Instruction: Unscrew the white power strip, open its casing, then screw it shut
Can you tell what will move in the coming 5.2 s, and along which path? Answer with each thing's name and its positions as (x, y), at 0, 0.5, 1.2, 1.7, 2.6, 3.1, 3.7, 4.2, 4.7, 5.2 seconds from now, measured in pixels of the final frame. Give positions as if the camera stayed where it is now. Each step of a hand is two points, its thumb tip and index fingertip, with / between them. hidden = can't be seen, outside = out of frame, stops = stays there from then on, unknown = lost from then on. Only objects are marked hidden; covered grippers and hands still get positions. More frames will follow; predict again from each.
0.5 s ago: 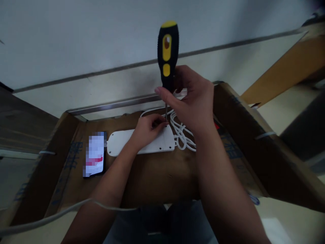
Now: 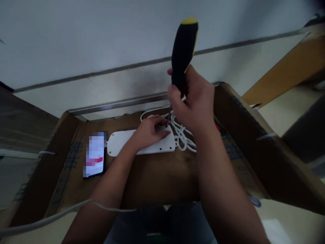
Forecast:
black and yellow screwdriver: (179, 69) (178, 70) (177, 66) (175, 69) (181, 73) (183, 72) (211, 62) (186, 72) (185, 71) (155, 74)
left hand: (167, 131)/(169, 124) (166, 130)/(169, 126) (169, 134)/(169, 125) (169, 134)/(169, 125) (168, 127)/(168, 125) (175, 151)/(170, 124) (169, 152)/(168, 119) (161, 137)/(160, 114) (161, 137)/(162, 120) (158, 121)/(161, 119)
right hand: (165, 88)/(172, 88) (155, 94)/(174, 75) (162, 85)/(175, 70) (162, 86)/(172, 71) (155, 91)/(163, 83) (170, 87)/(166, 87) (188, 81)/(183, 81) (170, 86)/(168, 85) (169, 86)/(166, 85) (154, 96)/(154, 75)

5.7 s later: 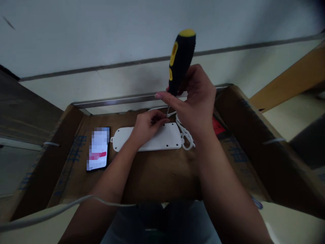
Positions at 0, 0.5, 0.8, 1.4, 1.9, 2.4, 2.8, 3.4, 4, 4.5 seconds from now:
black and yellow screwdriver: (177, 73) (169, 72) (165, 72) (164, 72) (167, 74) (164, 69) (165, 68) (173, 67) stops
right hand: (156, 95)/(174, 84) (157, 93)/(162, 79) (160, 92)/(167, 85) (162, 92)/(161, 73) (154, 98)/(162, 79) (158, 92)/(161, 84) (164, 91)/(164, 66) (160, 93)/(164, 73) (161, 93)/(165, 71) (162, 93)/(167, 71)

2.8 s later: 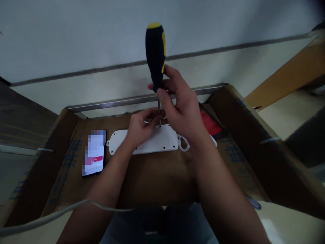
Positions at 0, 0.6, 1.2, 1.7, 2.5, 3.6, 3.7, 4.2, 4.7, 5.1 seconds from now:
black and yellow screwdriver: (157, 70) (164, 69) (160, 69) (162, 69) (167, 67) (167, 67) (167, 67) (170, 66) (168, 70) (164, 76)
left hand: (162, 117)/(164, 115) (161, 119)/(163, 118) (163, 118)/(163, 118) (162, 119)/(164, 118) (162, 121)/(162, 119) (165, 137)/(163, 127) (166, 137)/(163, 127) (165, 137)/(162, 127) (164, 133)/(164, 126) (161, 124)/(162, 126)
right hand: (157, 94)/(155, 68) (153, 96)/(156, 75) (154, 96)/(157, 74) (155, 96)/(159, 73) (157, 94)/(162, 72) (161, 92)/(160, 80) (162, 92)/(159, 80) (163, 92)/(161, 79) (163, 97)/(158, 82) (154, 95)/(158, 80)

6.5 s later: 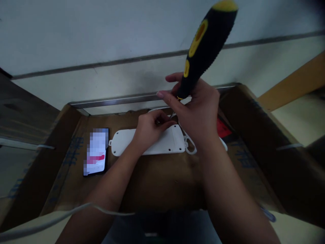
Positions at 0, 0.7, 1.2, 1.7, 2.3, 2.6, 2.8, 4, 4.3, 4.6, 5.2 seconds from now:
black and yellow screwdriver: (195, 69) (171, 72) (193, 71) (181, 70) (182, 66) (183, 65) (183, 66) (192, 73) (195, 72) (181, 71) (182, 69)
white power strip: (148, 141) (148, 146) (150, 151) stops
left hand: (175, 122)/(167, 124) (171, 127)/(167, 128) (171, 142)/(169, 135) (172, 130)/(170, 130) (159, 129)/(170, 124) (159, 129)/(169, 125) (159, 130)/(169, 127) (173, 130)/(173, 129) (176, 131)/(171, 130) (176, 130)/(168, 129) (158, 127)/(168, 118)
right hand: (159, 94)/(167, 83) (157, 97)/(170, 97) (172, 104)/(170, 103) (158, 96)/(180, 88) (167, 89)/(179, 90) (167, 88)/(176, 88) (170, 87)/(178, 86) (174, 92)/(169, 91) (161, 95)/(170, 80) (157, 96)/(173, 95) (160, 91)/(179, 97)

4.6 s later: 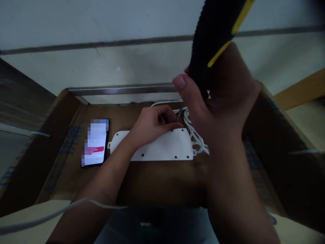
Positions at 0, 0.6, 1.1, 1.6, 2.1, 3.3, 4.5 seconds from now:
black and yellow screwdriver: (209, 49) (211, 46) (213, 45) (210, 47) (211, 46) (199, 47) (204, 51)
left hand: (183, 125)/(173, 124) (163, 120)/(175, 112) (162, 120)/(174, 115) (163, 120)/(175, 116) (163, 120)/(175, 116) (176, 123)/(182, 121) (184, 123)/(184, 122)
right hand: (174, 80)/(190, 83) (178, 74)/(197, 86) (180, 77)/(195, 87) (179, 77)/(194, 85) (176, 79)/(192, 84) (179, 83)/(185, 72) (168, 92)/(184, 85)

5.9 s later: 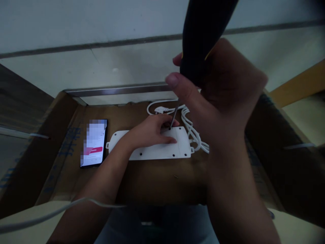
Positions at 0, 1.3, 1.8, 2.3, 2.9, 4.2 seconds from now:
black and yellow screwdriver: (199, 44) (185, 46) (188, 45) (212, 29) outside (176, 91)
left hand: (175, 141)/(177, 128) (175, 141)/(174, 127) (175, 140)/(174, 128) (174, 135)/(172, 129) (171, 125)/(167, 125) (163, 174)/(169, 167)
right hand: (171, 78)/(177, 75) (174, 90)/(183, 72) (176, 92)/(185, 73) (192, 74)/(205, 67) (249, 51)/(265, 45) (173, 121)/(185, 104)

